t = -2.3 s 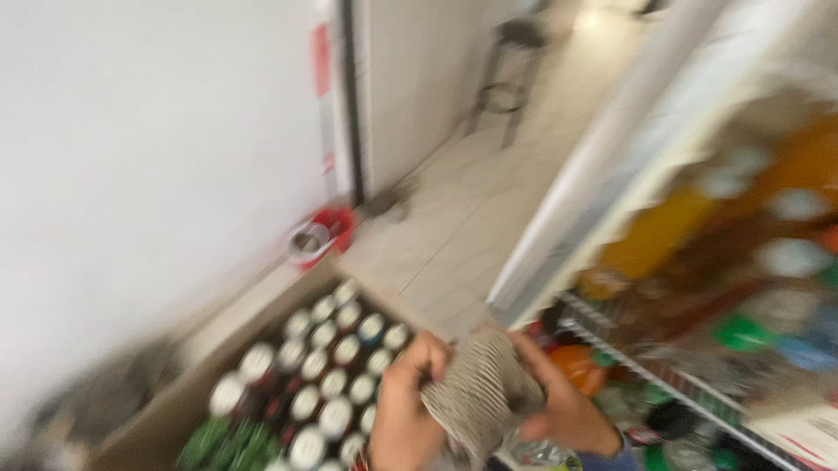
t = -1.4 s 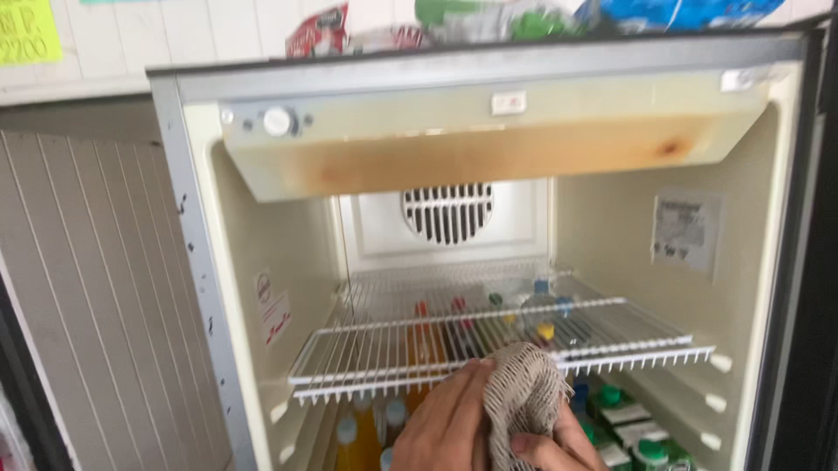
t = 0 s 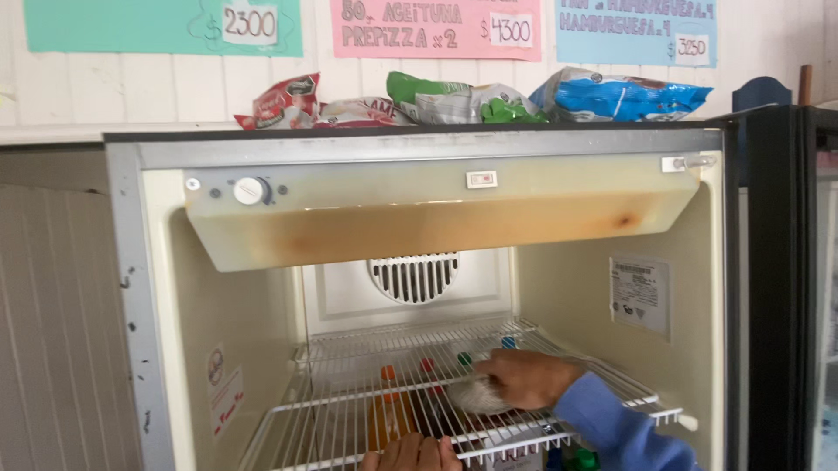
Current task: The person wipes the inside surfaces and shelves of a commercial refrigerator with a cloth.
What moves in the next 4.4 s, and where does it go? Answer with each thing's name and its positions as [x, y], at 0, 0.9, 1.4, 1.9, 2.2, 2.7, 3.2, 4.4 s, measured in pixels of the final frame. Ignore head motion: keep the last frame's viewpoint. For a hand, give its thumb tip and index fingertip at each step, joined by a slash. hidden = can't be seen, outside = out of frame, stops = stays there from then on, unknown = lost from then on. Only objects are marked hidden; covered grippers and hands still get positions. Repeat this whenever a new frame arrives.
beige woven cleaning cloth: [477, 391] [476, 402] [508, 378] [434, 398] [486, 388] [354, 390] [285, 433] [539, 415]
left hand: [443, 432]/[430, 469] [447, 443]/outside [441, 451]/outside [426, 418]/[407, 412] [503, 412]/[509, 414] [369, 412]/[371, 386] [373, 419]/[364, 439] [553, 432]/[534, 418]
right hand: [495, 385]/[471, 385] [470, 420]/[460, 414] [527, 405]/[500, 378] [437, 439]/[419, 379] [509, 394]/[496, 382] [503, 400]/[496, 393] [505, 406]/[512, 423] [524, 415]/[512, 414]

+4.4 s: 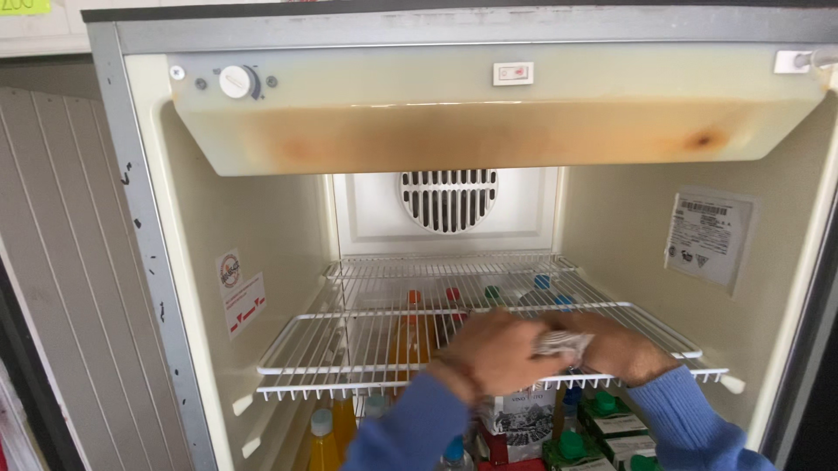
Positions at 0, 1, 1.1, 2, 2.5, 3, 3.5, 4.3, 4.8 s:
beige woven cleaning cloth: [560, 345] [544, 340] [529, 343] [563, 289] [494, 316] [488, 288] [511, 301] [530, 281] [619, 293]
left hand: [569, 360]/[554, 347] [575, 365]/[600, 337] [546, 368]/[553, 327] [466, 363]/[434, 383] [473, 360]/[445, 385] [468, 362]/[448, 385] [469, 361]/[445, 386] [473, 342]/[446, 366] [475, 339]/[449, 362]
right hand: [545, 344]/[534, 342] [540, 318]/[510, 291] [531, 342]/[497, 310] [572, 317]/[555, 290] [509, 340]/[498, 332] [492, 299]/[501, 314] [535, 321]/[500, 306] [534, 287]/[509, 268] [609, 308]/[622, 319]

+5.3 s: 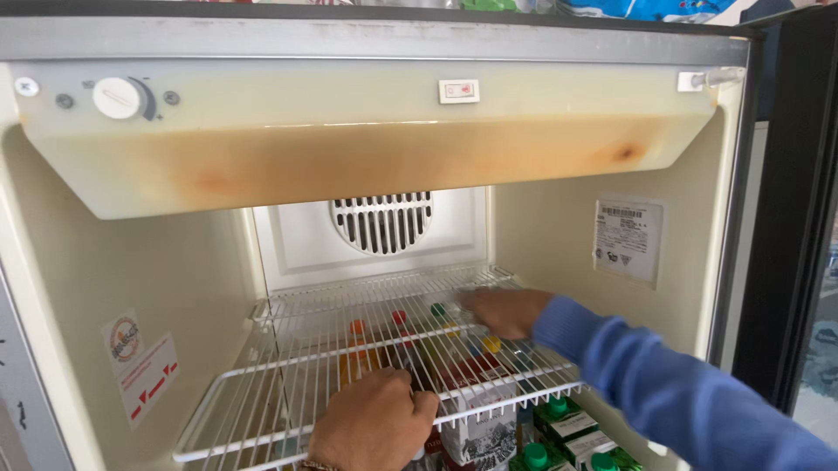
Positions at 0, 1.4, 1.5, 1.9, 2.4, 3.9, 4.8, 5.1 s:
beige woven cleaning cloth: [461, 301] [526, 349] [502, 333] [497, 292] [510, 327] [478, 313] [487, 325] [484, 305]
right hand: [489, 329]/[444, 298] [528, 370]/[505, 327] [508, 349]/[474, 322] [515, 278]/[495, 272] [499, 309]/[485, 301] [479, 312]/[485, 292] [482, 332]/[492, 310] [484, 312]/[506, 274]

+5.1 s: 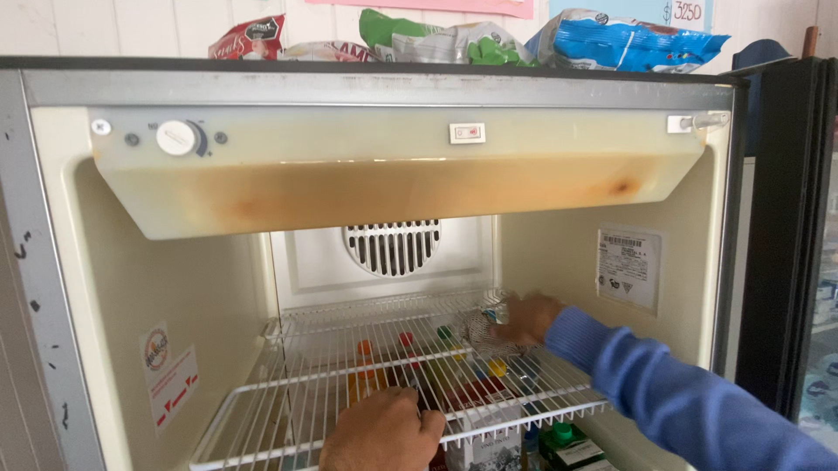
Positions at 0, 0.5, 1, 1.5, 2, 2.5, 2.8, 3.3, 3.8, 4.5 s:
beige woven cleaning cloth: [488, 326] [515, 353] [478, 312] [533, 369] [475, 316] [531, 372] [495, 339] [493, 333] [520, 355] [535, 367]
right hand: [488, 332]/[510, 296] [528, 370]/[567, 387] [482, 322]/[483, 292] [551, 398]/[585, 381] [481, 330]/[483, 300] [541, 397]/[590, 400] [498, 361]/[512, 344] [494, 352]/[498, 313] [519, 378]/[513, 345] [540, 389]/[589, 403]

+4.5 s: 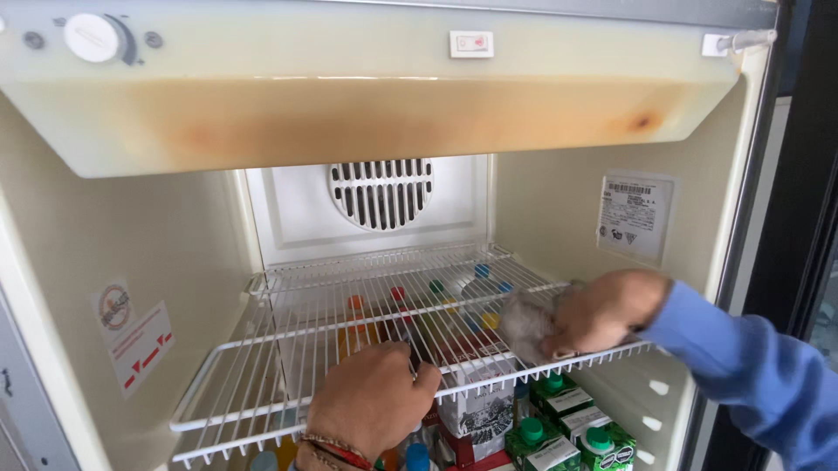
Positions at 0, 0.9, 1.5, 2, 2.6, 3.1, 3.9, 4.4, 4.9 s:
beige woven cleaning cloth: [532, 327] [415, 297] [414, 288] [489, 297] [531, 336] [462, 301] [346, 311] [367, 378] [279, 317]
left hand: [432, 363]/[405, 394] [426, 360]/[405, 377] [427, 354]/[413, 370] [507, 327]/[494, 290] [521, 370]/[504, 389] [446, 315]/[438, 324] [317, 317]/[322, 331] [309, 419]/[314, 407] [240, 340]/[243, 345]
right hand: [537, 349]/[587, 363] [413, 316]/[421, 286] [415, 297]/[434, 267] [532, 329]/[534, 299] [536, 315]/[517, 317] [532, 324]/[526, 307] stops

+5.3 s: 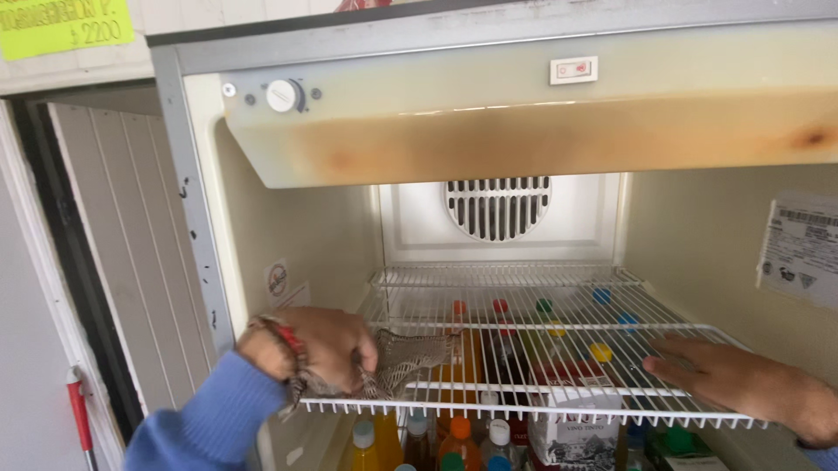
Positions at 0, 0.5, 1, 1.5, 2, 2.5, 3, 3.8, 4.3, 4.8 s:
beige woven cleaning cloth: [395, 361] [485, 288] [539, 388] [517, 311] [526, 377] [527, 323] [592, 361] [594, 357] [477, 393] [541, 406]
left hand: [353, 394]/[373, 379] [489, 281]/[477, 281] [558, 396]/[550, 379] [489, 327]/[530, 304] [535, 400]/[561, 383] [516, 330]/[538, 316] [579, 360]/[607, 352] [478, 325]/[491, 315] [449, 359]/[412, 411] [480, 392]/[449, 397]
right hand: [646, 358]/[652, 342] [645, 360]/[648, 339] [643, 364]/[645, 343] [641, 360]/[646, 341] [639, 359]/[646, 341] [639, 358]/[645, 339] [649, 359]/[650, 344] [638, 321]/[615, 334] [418, 440]/[439, 364] [559, 437]/[552, 394]

